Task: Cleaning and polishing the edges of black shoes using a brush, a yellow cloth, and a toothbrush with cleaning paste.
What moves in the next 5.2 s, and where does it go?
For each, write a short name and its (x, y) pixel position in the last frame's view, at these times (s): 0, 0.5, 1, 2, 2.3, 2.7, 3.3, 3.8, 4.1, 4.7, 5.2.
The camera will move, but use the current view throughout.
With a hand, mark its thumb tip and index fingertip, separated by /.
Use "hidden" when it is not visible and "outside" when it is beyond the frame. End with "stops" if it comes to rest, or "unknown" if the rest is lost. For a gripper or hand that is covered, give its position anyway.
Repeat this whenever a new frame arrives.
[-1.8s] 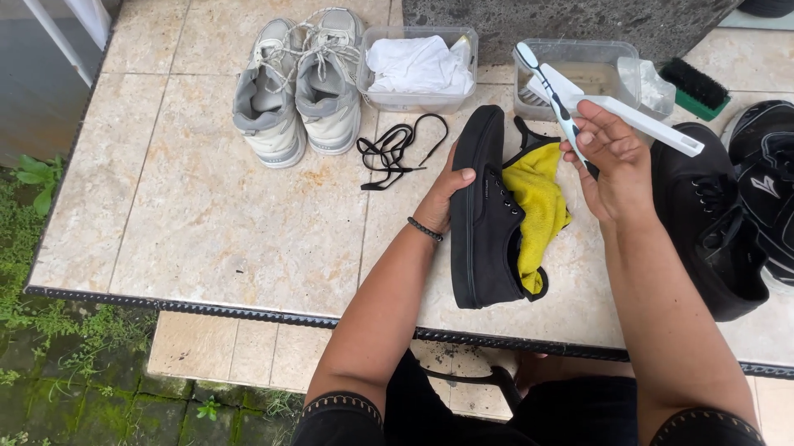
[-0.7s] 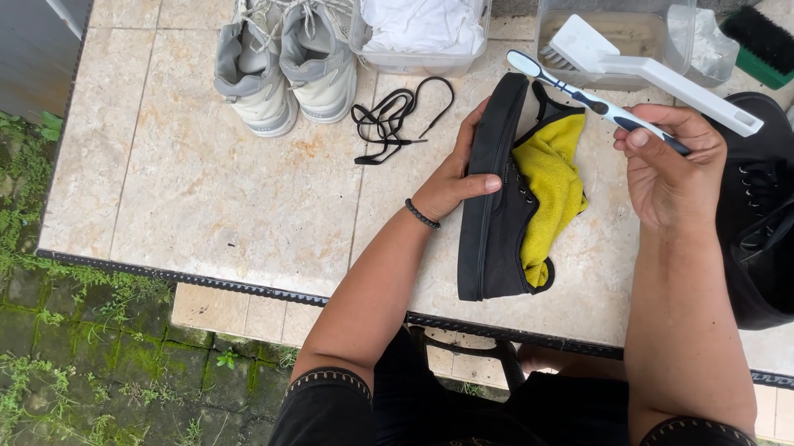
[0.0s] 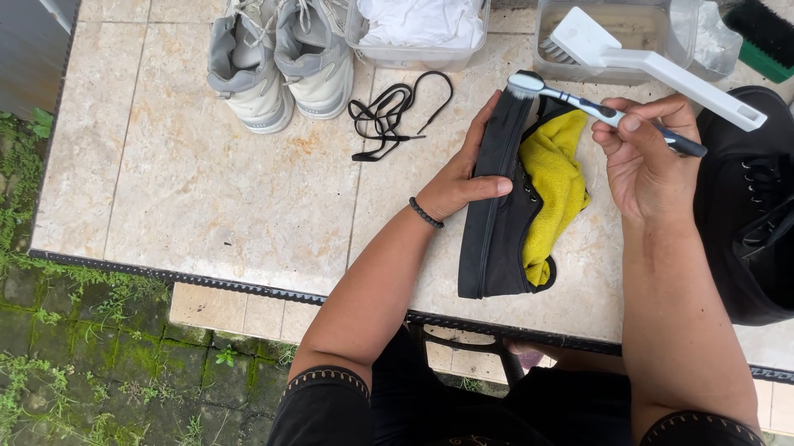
white and dark blue toothbrush: (605, 115) (596, 134) (588, 145) (598, 115) (616, 110) (624, 105) (613, 110) (629, 104) (611, 106) (614, 102) (609, 113)
right hand: (618, 120)/(635, 123) (611, 137)/(630, 137) (605, 138)/(623, 137) (612, 121)/(630, 123) (627, 116)/(648, 118) (638, 105)/(659, 116) (631, 110)/(652, 118) (646, 104)/(666, 113) (628, 107)/(647, 116) (627, 104)/(643, 115) (623, 117)/(638, 121)

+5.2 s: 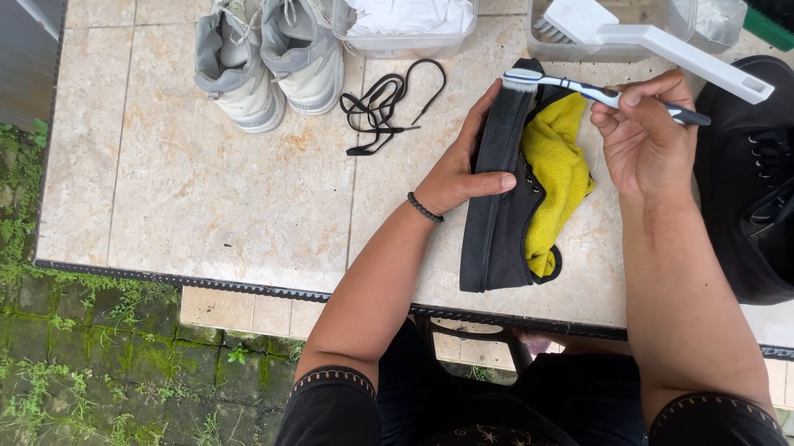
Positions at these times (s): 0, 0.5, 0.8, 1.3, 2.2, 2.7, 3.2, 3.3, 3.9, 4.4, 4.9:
black canvas shoe stuffed with yellow cloth: (510, 182) (508, 169) (508, 169) (512, 169) (514, 170) (514, 170) (519, 169) (520, 170) (526, 170) stops
white and dark blue toothbrush: (605, 97) (595, 96) (586, 142) (598, 134) (613, 114) (595, 172) (672, 81) (677, 65) (637, 57) (620, 55) (615, 59)
left hand: (512, 178)/(499, 87) (508, 163)/(492, 82) (507, 195)/(487, 87) (499, 214)/(492, 99) (510, 216)/(499, 98) stops
right hand: (621, 100)/(636, 103) (608, 102)/(628, 101) (595, 135)/(611, 131) (600, 138)/(619, 134) (618, 120)/(639, 116) (591, 173)/(612, 159) (673, 84)/(702, 88) (674, 74)/(710, 74) (633, 65)/(643, 53) (626, 64)/(630, 44) (625, 66)/(620, 48)

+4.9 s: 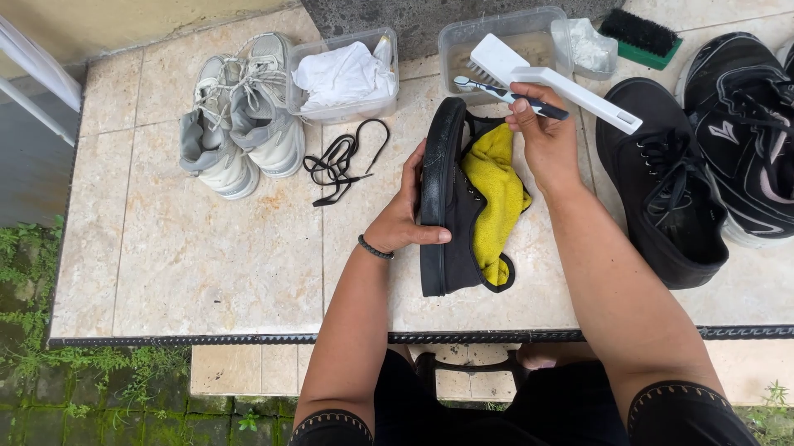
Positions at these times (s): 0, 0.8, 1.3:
left hand: (448, 234)/(424, 142) (447, 233)/(421, 143) (432, 226)/(423, 146)

